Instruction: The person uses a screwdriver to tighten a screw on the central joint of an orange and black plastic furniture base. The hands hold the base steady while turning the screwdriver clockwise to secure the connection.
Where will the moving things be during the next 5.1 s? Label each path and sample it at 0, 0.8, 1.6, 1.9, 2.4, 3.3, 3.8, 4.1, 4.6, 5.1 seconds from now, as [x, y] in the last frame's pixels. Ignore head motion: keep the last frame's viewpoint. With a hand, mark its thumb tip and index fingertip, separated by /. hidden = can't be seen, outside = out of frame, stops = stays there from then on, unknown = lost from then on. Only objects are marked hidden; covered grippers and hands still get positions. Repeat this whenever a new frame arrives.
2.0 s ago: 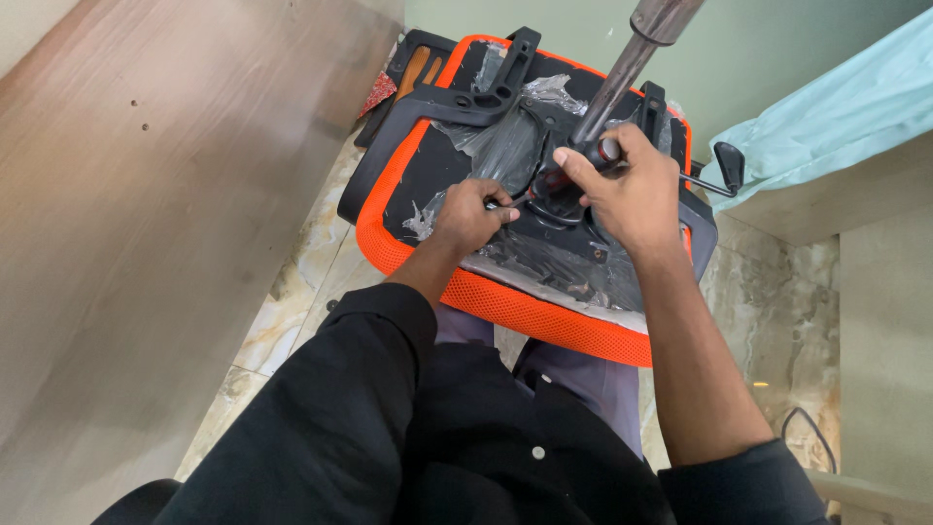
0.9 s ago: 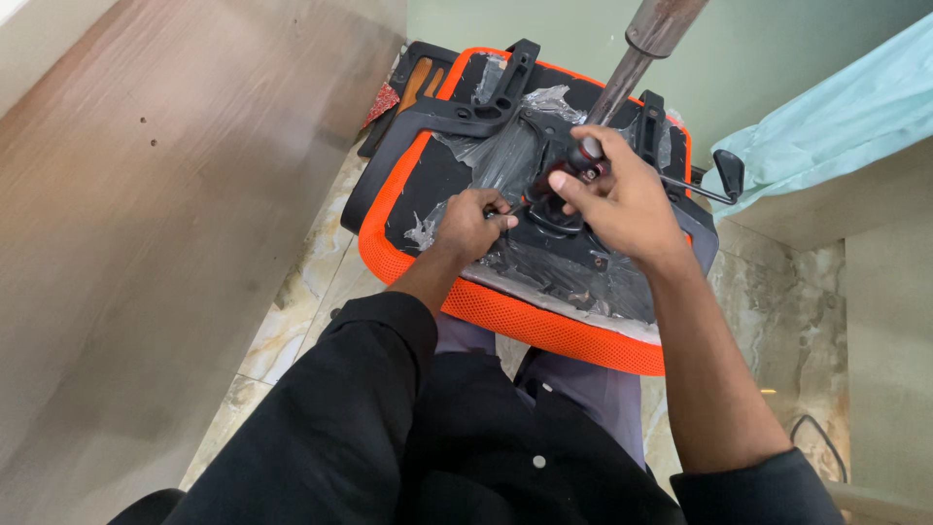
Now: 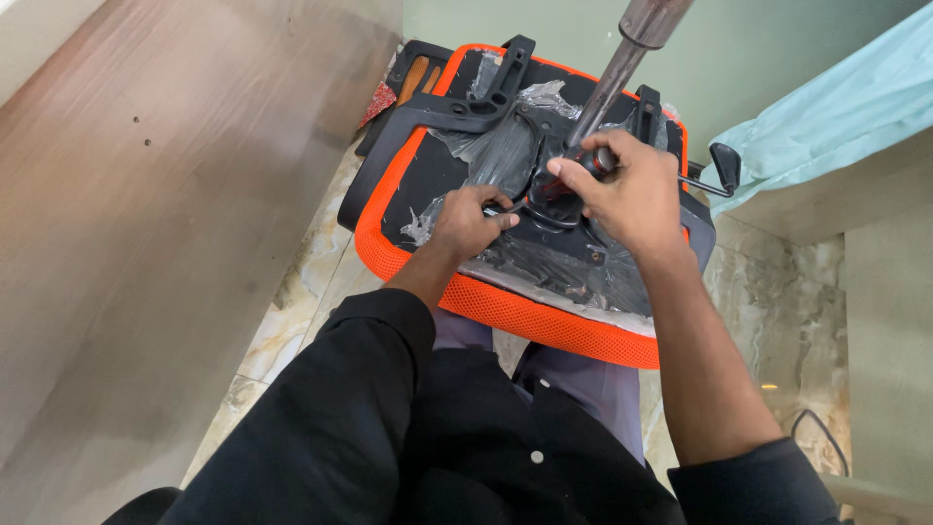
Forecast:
right hand: [561, 172]/[587, 156] [557, 189]/[555, 150] [565, 156]/[581, 143] [565, 165]/[574, 133] [561, 165]/[568, 143] [558, 163]/[562, 125] [559, 163]/[567, 128] [556, 158]/[575, 134] [565, 169]/[573, 129] [564, 177]/[558, 138]

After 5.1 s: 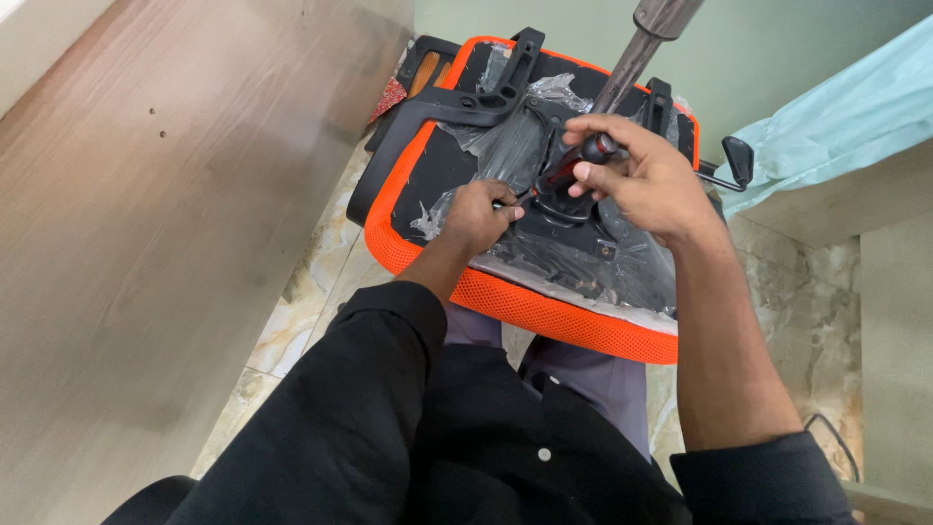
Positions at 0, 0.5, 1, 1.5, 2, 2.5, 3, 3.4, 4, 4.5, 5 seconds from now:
right hand: [577, 171]/[571, 132] [576, 167]/[576, 133] [575, 162]/[579, 127] [568, 161]/[579, 124] [570, 154]/[586, 115] [564, 154]/[582, 124] [571, 155]/[585, 132] [573, 160]/[577, 114] [573, 150]/[590, 138] [566, 149]/[590, 128] [567, 144]/[589, 136]

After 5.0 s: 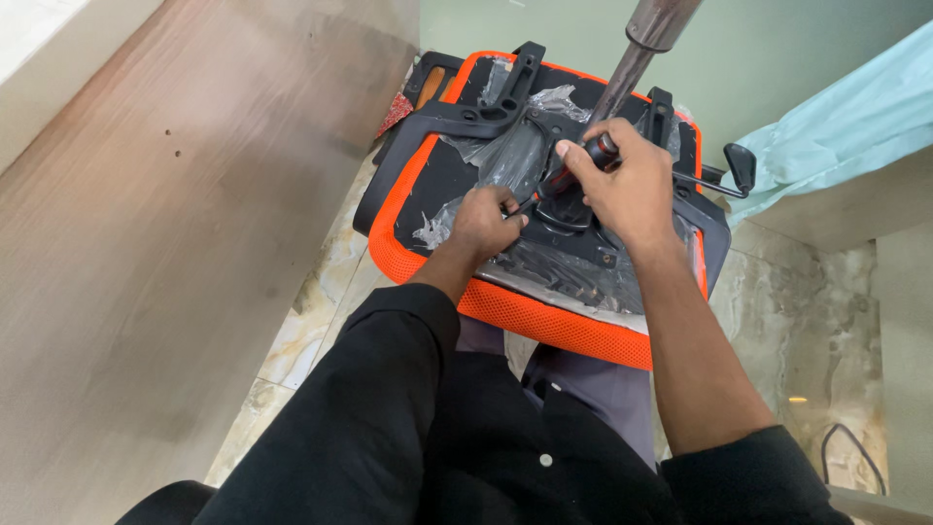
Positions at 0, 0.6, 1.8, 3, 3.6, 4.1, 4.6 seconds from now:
right hand: [565, 153]/[587, 144] [567, 149]/[607, 150] [565, 167]/[583, 127] [570, 168]/[571, 143] [565, 155]/[577, 150] [563, 169]/[579, 155] [567, 174]/[568, 155]

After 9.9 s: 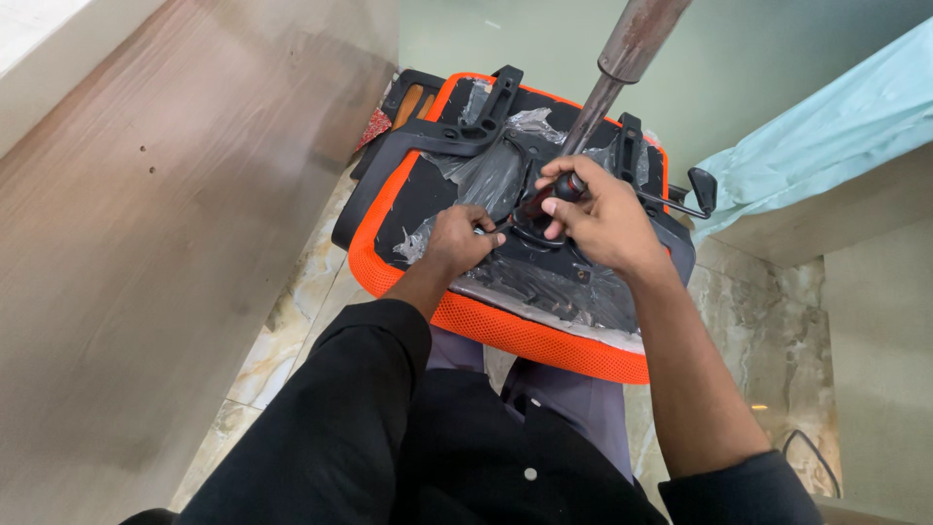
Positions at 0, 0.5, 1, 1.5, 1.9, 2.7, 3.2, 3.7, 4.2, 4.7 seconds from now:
right hand: [543, 203]/[545, 173] [550, 195]/[549, 163] [548, 194]/[557, 166] [551, 183]/[563, 171] [539, 198]/[545, 173] [532, 185]/[562, 174] [540, 188]/[552, 161] [556, 200]/[550, 163] [553, 193]/[551, 160] [552, 192]/[552, 158]

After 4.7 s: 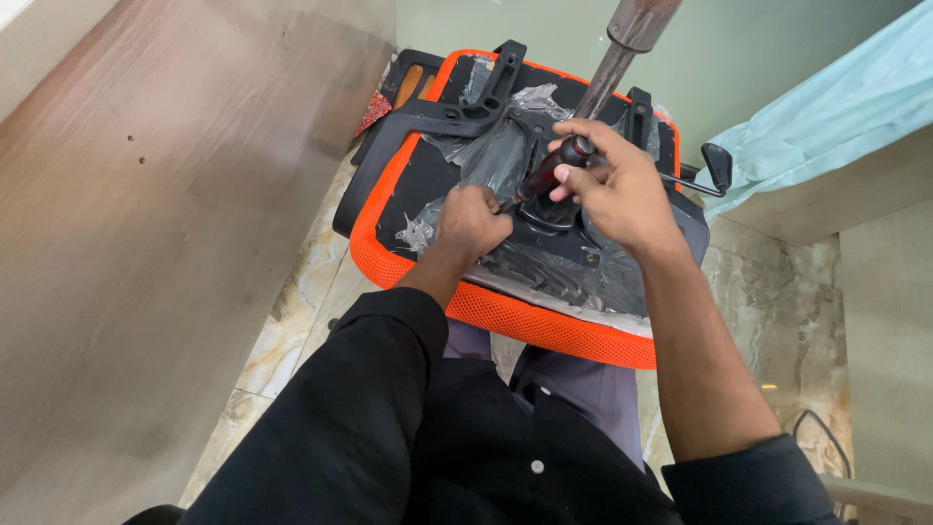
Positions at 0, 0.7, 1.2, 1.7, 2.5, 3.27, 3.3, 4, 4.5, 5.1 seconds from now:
red and black screwdriver: [539, 178] [537, 181] [544, 183] [540, 184] [533, 179] [660, 203] [655, 213] [613, 209] [647, 160] [685, 148]
left hand: [496, 218]/[491, 209] [497, 220]/[495, 210] [493, 217]/[492, 210] [498, 224]/[492, 211] [505, 225]/[497, 213] [497, 220]/[490, 185] [496, 218]/[490, 179] [585, 176]/[588, 155] [563, 171]/[581, 158] [568, 182]/[575, 173]
right hand: [560, 174]/[560, 138] [544, 163]/[564, 153] [550, 154]/[575, 156] [543, 153]/[574, 160] [546, 176]/[557, 139] [670, 151]/[688, 134] [661, 161]/[681, 140] [594, 165]/[606, 151] [651, 127]/[689, 97] [740, 105]/[787, 99]

